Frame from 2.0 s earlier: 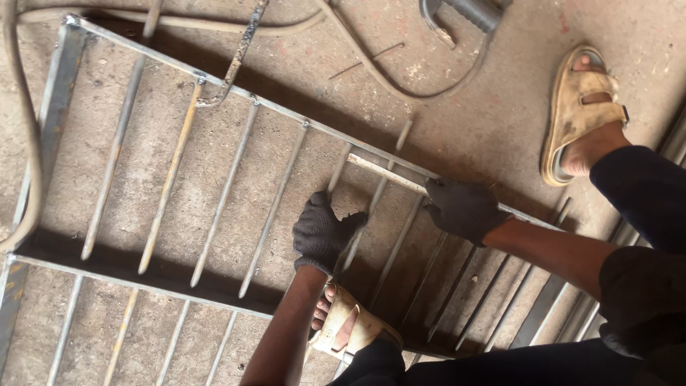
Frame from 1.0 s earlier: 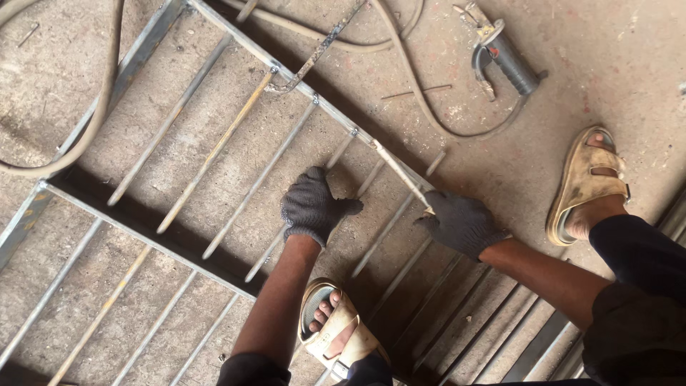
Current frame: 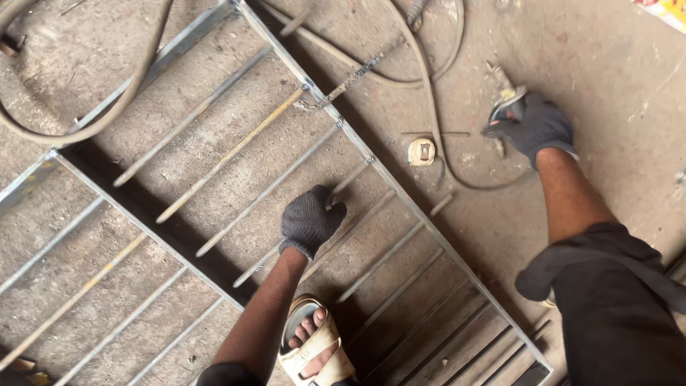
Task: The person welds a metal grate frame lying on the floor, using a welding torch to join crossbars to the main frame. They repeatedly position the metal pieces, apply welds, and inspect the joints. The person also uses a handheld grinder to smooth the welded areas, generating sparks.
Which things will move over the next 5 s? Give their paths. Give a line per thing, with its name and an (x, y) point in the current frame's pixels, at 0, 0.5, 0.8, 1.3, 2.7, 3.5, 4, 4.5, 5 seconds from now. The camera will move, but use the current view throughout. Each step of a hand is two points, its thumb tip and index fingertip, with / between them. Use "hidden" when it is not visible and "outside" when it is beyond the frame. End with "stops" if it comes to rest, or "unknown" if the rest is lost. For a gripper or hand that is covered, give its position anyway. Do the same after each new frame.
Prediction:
welding electrode holder: (514, 107) (447, 200) (419, 210) (414, 202) (405, 202) (412, 196) (417, 193) (513, 142) (550, 126)
left hand: (342, 204)/(334, 193) (340, 203)/(333, 194) (333, 201)/(331, 192) (333, 204)/(326, 193) (325, 196)/(291, 181) (327, 195)/(288, 179) (325, 193)/(287, 178) (323, 195)/(297, 181) (332, 205)/(319, 201)
right hand: (489, 132)/(522, 110) (433, 218)/(443, 204) (417, 231)/(410, 197) (409, 212)/(401, 205) (394, 226)/(402, 192) (392, 215)/(389, 182) (393, 211)/(389, 180) (499, 156)/(512, 131) (457, 156)/(463, 134)

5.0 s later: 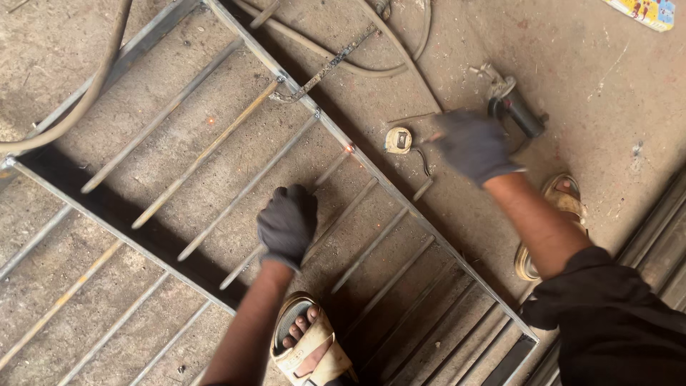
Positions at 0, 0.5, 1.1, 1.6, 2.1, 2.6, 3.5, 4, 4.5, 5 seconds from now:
tape measure: (399, 139) (401, 146) (373, 216) (411, 233) (447, 256) (439, 250) (431, 246) stops
round steel crossbar: (337, 223) (316, 248) (320, 244) (320, 244) (325, 243) (329, 237) (331, 235) (331, 236) (328, 236) (328, 241)
left hand: (315, 198)/(301, 195) (363, 235)/(335, 216) (359, 226)/(355, 218) (364, 214)/(369, 215) (358, 219)/(342, 212) (356, 212)/(347, 214) (363, 213)/(351, 208) (365, 217)/(348, 215) (367, 229)/(341, 221) (377, 257)/(340, 209)
right hand: (434, 141)/(438, 120) (393, 159)/(410, 138) (371, 225)/(365, 193) (411, 246)/(401, 219) (446, 267)/(443, 248) (438, 268)/(444, 257) (431, 261)/(436, 253) (440, 260)/(443, 254) stops

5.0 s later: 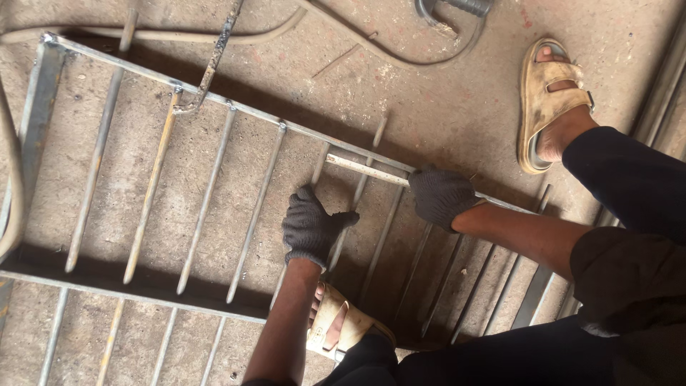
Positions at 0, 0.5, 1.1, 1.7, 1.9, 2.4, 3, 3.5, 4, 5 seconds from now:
tape measure: (413, 183) (411, 180) (411, 182) (391, 178) (372, 168) (372, 171) (402, 155) (428, 90) (437, 79) (418, 136)
left hand: (357, 218)/(303, 187) (350, 203)/(309, 185) (358, 212)/(309, 189) (344, 203)/(309, 188) (343, 201)/(309, 189) (343, 201)/(310, 189) (346, 203)/(305, 181) (340, 202)/(311, 188) (318, 184)/(316, 198) (377, 216)/(303, 194)
right hand: (422, 196)/(422, 186) (423, 193)/(424, 183) (422, 195)/(421, 185) (388, 194)/(396, 182) (375, 183)/(384, 172) (374, 183)/(384, 170) (396, 163)/(404, 163) (432, 108)/(444, 108) (435, 98)/(438, 89) (405, 145)/(402, 131)

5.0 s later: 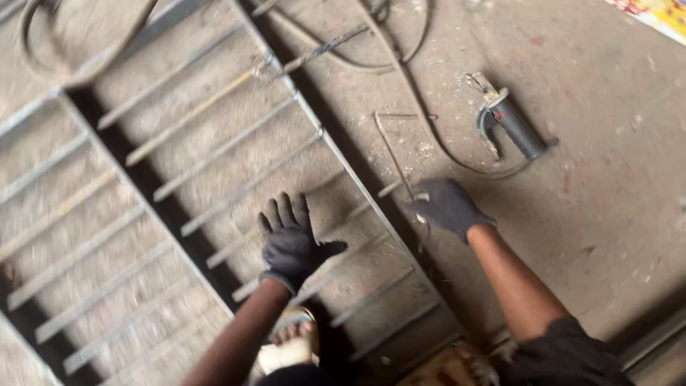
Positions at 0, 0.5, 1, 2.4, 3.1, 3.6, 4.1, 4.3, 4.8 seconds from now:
tape measure: (420, 207) (400, 241) (397, 251) (381, 242) stops
left hand: (345, 245)/(299, 186) (332, 237)/(299, 192) (325, 241)/(308, 191) stops
right hand: (404, 206)/(411, 195) (384, 247)/(400, 242) (383, 257)/(399, 248) (379, 258)/(388, 252) stops

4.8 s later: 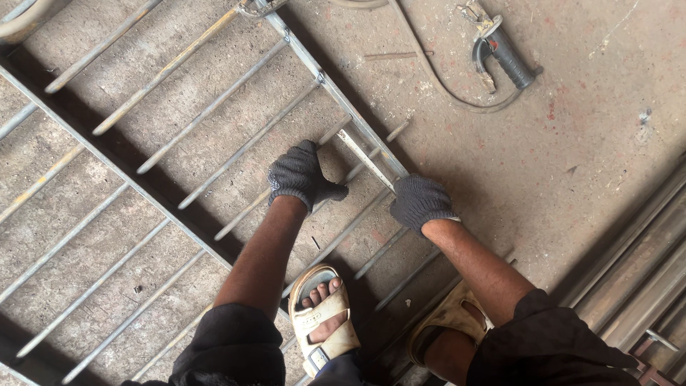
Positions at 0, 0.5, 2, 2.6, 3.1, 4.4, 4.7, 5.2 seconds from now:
tape measure: (397, 190) (394, 180) (365, 156) (366, 155) (366, 155) (391, 192) stops
right hand: (394, 205)/(402, 198) (391, 189)/(397, 183) (366, 172)/(375, 172) (365, 175)/(375, 174) (365, 174)/(373, 170) (392, 207)/(401, 206) stops

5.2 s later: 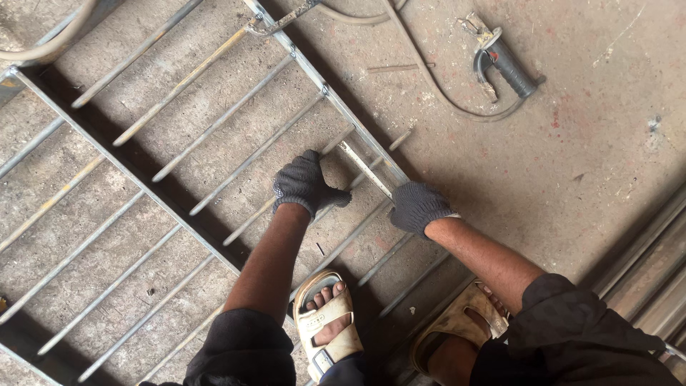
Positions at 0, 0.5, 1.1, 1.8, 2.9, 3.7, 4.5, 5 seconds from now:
tape measure: (394, 199) (392, 196) (394, 197) (395, 199) (367, 173) stops
left hand: (350, 203)/(314, 159) (349, 186)/(320, 160) (352, 202)/(317, 159) stops
right hand: (395, 214)/(406, 214) (393, 213)/(403, 209) (398, 212)/(407, 215) (396, 212)/(404, 209) (363, 182)/(375, 177) (366, 183)/(378, 181) (367, 178)/(378, 178) (369, 177)/(379, 179)

